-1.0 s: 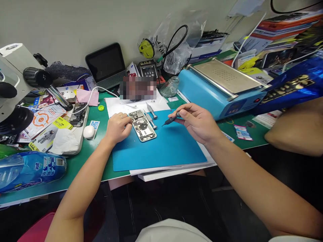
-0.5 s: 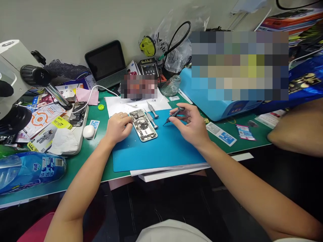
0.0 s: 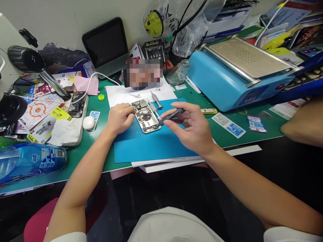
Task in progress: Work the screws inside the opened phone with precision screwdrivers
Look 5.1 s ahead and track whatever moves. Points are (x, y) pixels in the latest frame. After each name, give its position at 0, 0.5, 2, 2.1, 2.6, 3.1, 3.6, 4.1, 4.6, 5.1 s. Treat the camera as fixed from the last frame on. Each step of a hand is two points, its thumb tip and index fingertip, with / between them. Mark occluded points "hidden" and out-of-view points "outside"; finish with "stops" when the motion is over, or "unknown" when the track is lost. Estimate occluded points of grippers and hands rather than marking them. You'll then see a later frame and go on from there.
dark gray precision screwdriver: (170, 116) (150, 124) (162, 94) (162, 94) (161, 95) stops
left hand: (130, 113)/(133, 118) (130, 113)/(133, 118) (145, 115)/(142, 111) (145, 115)/(143, 112) (144, 114)/(143, 115) stops
right hand: (164, 123)/(170, 105) (146, 129)/(148, 119) (157, 100)/(165, 82) (158, 100)/(165, 82) (157, 101)/(162, 85) (157, 101)/(162, 85) (155, 103)/(164, 83) (155, 102)/(163, 84) stops

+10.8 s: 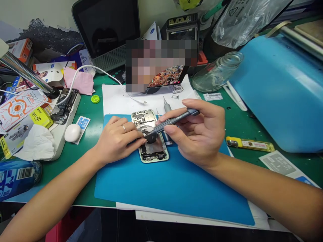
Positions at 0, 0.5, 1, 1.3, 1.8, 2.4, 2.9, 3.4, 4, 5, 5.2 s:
dark gray precision screwdriver: (172, 121) (171, 122) (170, 122) (169, 122) (171, 122) (171, 121) (172, 120) (170, 142) (164, 145) stops
left hand: (146, 138)/(141, 138) (145, 138)/(141, 137) (145, 138)/(140, 138) (145, 138)/(140, 138) (146, 139)/(140, 138) (147, 140)/(141, 138) (140, 135)/(141, 135) (144, 149)/(134, 147) (146, 151)/(135, 148) stops
right hand: (161, 129)/(182, 104) (161, 130)/(182, 105) (161, 130)/(178, 107) (160, 131)/(179, 107) (161, 131)/(184, 104) (161, 131)/(180, 105) (163, 126)/(180, 102) (157, 148)/(171, 136) (156, 150)/(161, 141) (157, 148)/(164, 137) (157, 150)/(158, 141)

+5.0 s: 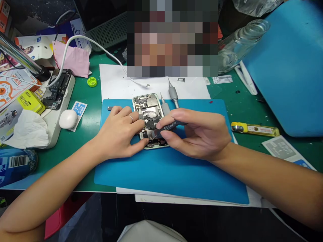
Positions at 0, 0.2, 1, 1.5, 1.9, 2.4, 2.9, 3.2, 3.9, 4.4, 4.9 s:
dark gray precision screwdriver: (168, 127) (168, 128) (165, 134) (166, 137) (163, 137) (163, 139) stops
right hand: (160, 133)/(174, 116) (160, 135)/(165, 122) (163, 137)/(163, 128) (164, 140)/(160, 136) (165, 140)/(158, 139) (163, 142)/(159, 144) (171, 141)/(162, 148) (167, 143)/(160, 145) stops

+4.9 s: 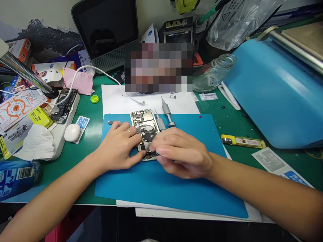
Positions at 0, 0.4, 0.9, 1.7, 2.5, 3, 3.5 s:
dark gray precision screwdriver: (156, 154) (157, 154) (156, 154) (156, 154) (157, 152) (158, 149) (145, 162)
left hand: (145, 150)/(134, 148) (145, 150)/(134, 148) (144, 149)/(134, 148) (145, 150)/(135, 148) (145, 148)/(135, 148) (142, 143)/(133, 146) (127, 130)/(123, 138)
right hand: (160, 156)/(153, 157) (160, 156)/(154, 158) (160, 155)/(152, 156) (159, 156)/(152, 153) (159, 156)/(153, 156) (157, 152)/(153, 147) (148, 164)/(149, 166)

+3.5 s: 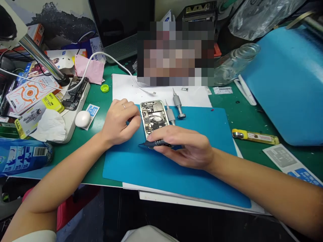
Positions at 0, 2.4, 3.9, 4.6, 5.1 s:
dark gray precision screwdriver: (155, 144) (176, 110) (179, 108) stops
right hand: (157, 148)/(161, 145) (171, 116)/(186, 96) (175, 111)/(194, 91) (175, 111)/(192, 92) (174, 112)/(191, 92)

